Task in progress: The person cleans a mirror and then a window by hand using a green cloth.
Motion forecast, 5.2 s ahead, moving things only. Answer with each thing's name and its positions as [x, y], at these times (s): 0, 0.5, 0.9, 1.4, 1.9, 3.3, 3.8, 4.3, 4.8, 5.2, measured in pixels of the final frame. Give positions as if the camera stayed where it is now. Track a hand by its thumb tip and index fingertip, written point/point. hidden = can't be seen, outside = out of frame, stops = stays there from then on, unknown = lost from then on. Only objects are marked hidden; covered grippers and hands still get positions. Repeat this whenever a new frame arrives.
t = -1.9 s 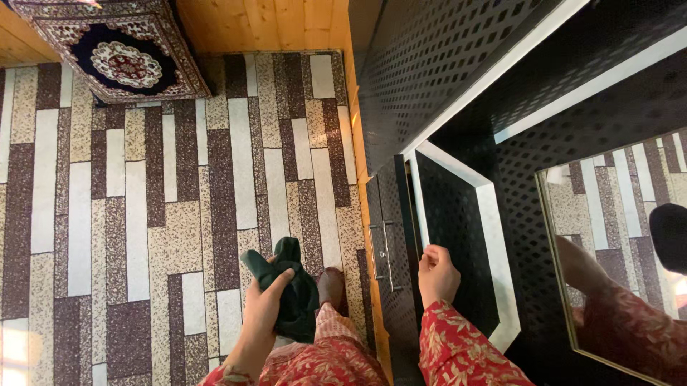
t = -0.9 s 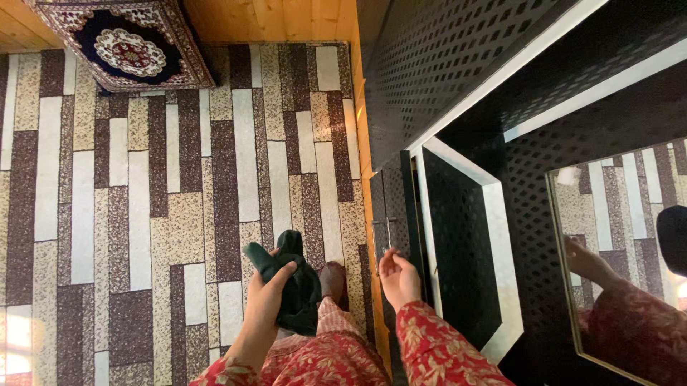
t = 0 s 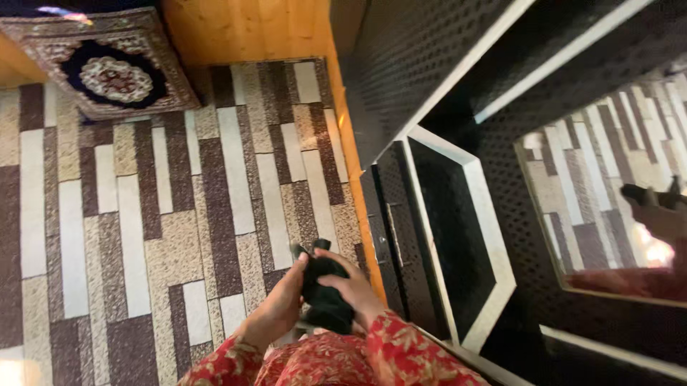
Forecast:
dark green cloth: [325, 289] [472, 283] [450, 177] [455, 141] [476, 106] [423, 294] [450, 297] [471, 263] [393, 247] [398, 236]
left hand: [304, 261]/[320, 263] [328, 230]/[335, 230] [326, 217]/[334, 217] [332, 203]/[339, 203] [359, 179]/[367, 181] [340, 261]/[349, 264] [342, 271]/[351, 273] [339, 246]/[350, 250] [386, 249]/[382, 198] [390, 206]/[400, 206]
right hand: [318, 285]/[315, 252] [453, 275]/[478, 270] [432, 183]/[452, 170] [448, 150]/[463, 130] [476, 115]/[489, 106] [411, 321]/[428, 296] [439, 316]/[458, 297] [459, 274]/[484, 274] [399, 227]/[387, 201] [397, 235]/[410, 205]

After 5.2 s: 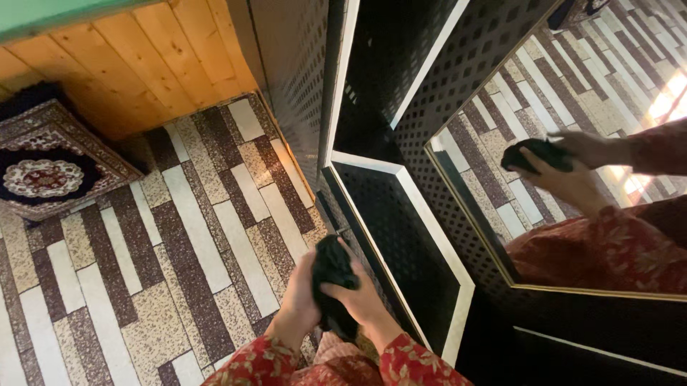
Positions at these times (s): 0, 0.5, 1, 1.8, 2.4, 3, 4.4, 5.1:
dark green cloth: [335, 283] [436, 269] [390, 184] [312, 218] [322, 228] [356, 197] [414, 305] [430, 350]
left hand: [316, 255]/[333, 246] [304, 257]/[319, 252] [269, 251]/[284, 247] [276, 221]/[276, 222] [214, 202]/[208, 196] [249, 206]/[253, 197] [271, 264]/[278, 256] [265, 308]/[276, 299]
right hand: [331, 284]/[340, 244] [402, 257]/[435, 251] [373, 206]/[377, 183] [337, 206]/[334, 190] [386, 193]/[365, 204] [361, 150]/[381, 153] [442, 284]/[469, 272] [454, 322]/[472, 311]

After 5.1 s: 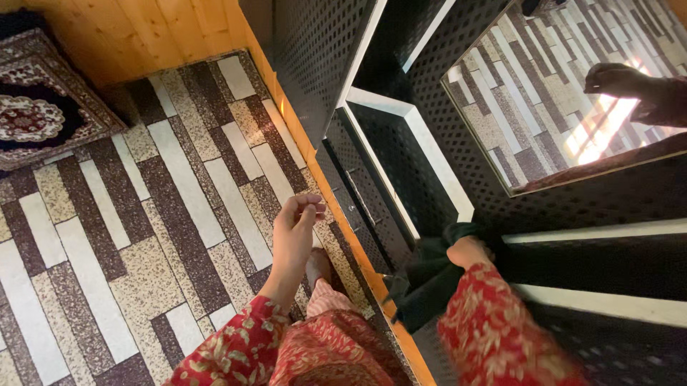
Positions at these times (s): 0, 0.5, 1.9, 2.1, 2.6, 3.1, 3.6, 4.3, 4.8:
dark green cloth: [432, 273] [434, 252] [373, 279] [364, 247] [322, 165] [333, 192] [328, 180] [316, 154] [332, 185]
left hand: [309, 207]/[318, 201] [302, 205]/[310, 200] [299, 244]/[304, 242] [299, 235]/[304, 232] [292, 213]/[296, 209] [293, 212]/[297, 208] [291, 213]/[295, 210] [289, 210]/[294, 208] [297, 214]/[302, 212]
right hand: [455, 247]/[469, 240] [459, 239]/[478, 235] [373, 282]/[382, 268] [359, 256]/[370, 242] [320, 170]/[334, 158] [335, 197]/[345, 188] [332, 188]/[339, 178] [317, 162]/[325, 144] [336, 201]/[343, 180]

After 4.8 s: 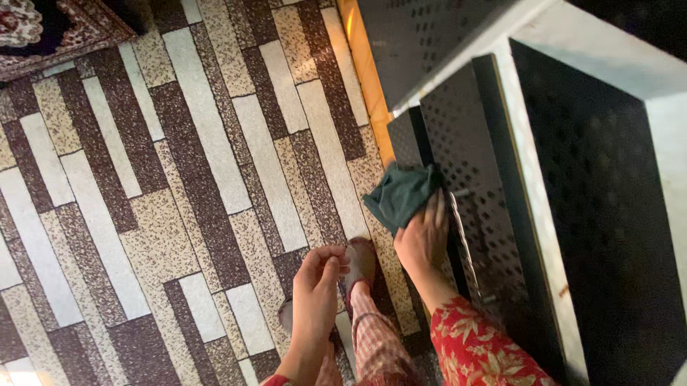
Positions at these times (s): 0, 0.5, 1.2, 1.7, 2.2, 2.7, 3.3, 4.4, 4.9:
dark green cloth: [404, 195] [440, 333] outside [494, 192] [33, 225] outside outside outside outside
left hand: [334, 259]/[343, 254] [367, 308]/[375, 303] [336, 317]/[347, 309] [299, 273]/[305, 263] [84, 229]/[82, 211] outside outside outside outside
right hand: [405, 224]/[426, 192] [440, 356]/[462, 335] outside [483, 199]/[526, 143] [43, 226]/[57, 199] outside outside unknown

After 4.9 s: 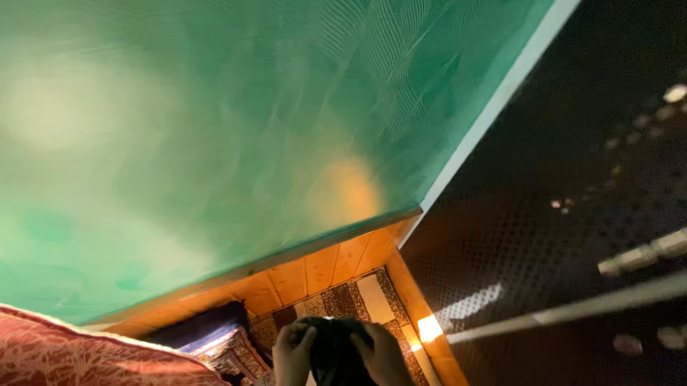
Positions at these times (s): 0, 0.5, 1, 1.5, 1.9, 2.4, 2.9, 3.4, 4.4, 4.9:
dark green cloth: [335, 348] [408, 239] [376, 236] [290, 267] [207, 296] [191, 305] [134, 321] [321, 253] [411, 223] [342, 242]
red branch-patterned curtain: [86, 359] [86, 359] [86, 359] outside outside outside outside hidden hidden [204, 332]
left hand: [314, 329]/[306, 325] [332, 295]/[326, 286] [265, 318]/[260, 311] [115, 356]/[100, 350] outside outside outside [243, 313]/[241, 306] [334, 263]/[336, 261] [282, 280]/[283, 275]
right hand: [354, 339]/[360, 329] [421, 234]/[425, 231] [364, 242]/[371, 234] [295, 274]/[298, 255] [122, 333]/[120, 316] [168, 305]/[179, 302] [111, 333]/[106, 327] [308, 261]/[301, 249] [407, 226]/[415, 210] [335, 258]/[334, 238]

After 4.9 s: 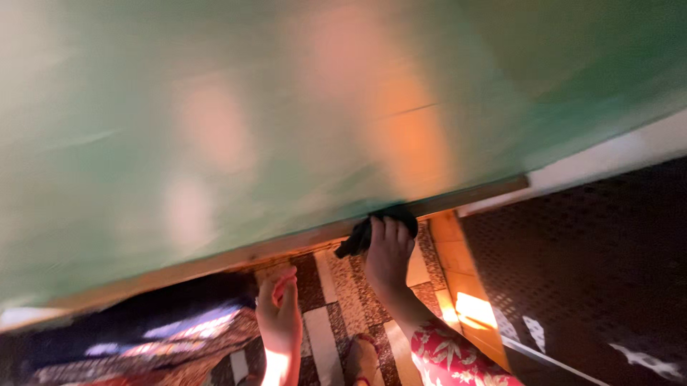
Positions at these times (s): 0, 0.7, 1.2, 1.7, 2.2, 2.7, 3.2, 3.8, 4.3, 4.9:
dark green cloth: [384, 225] [111, 310] [192, 287] [274, 365] outside outside outside outside outside [6, 274]
red branch-patterned curtain: [161, 375] outside outside hidden hidden hidden hidden outside outside outside
left hand: [288, 283]/[291, 273] outside outside outside unknown
right hand: [370, 246]/[373, 218] [43, 341]/[37, 328] [179, 293]/[190, 287] [269, 321]/[265, 317] outside outside outside outside outside outside/[9, 262]

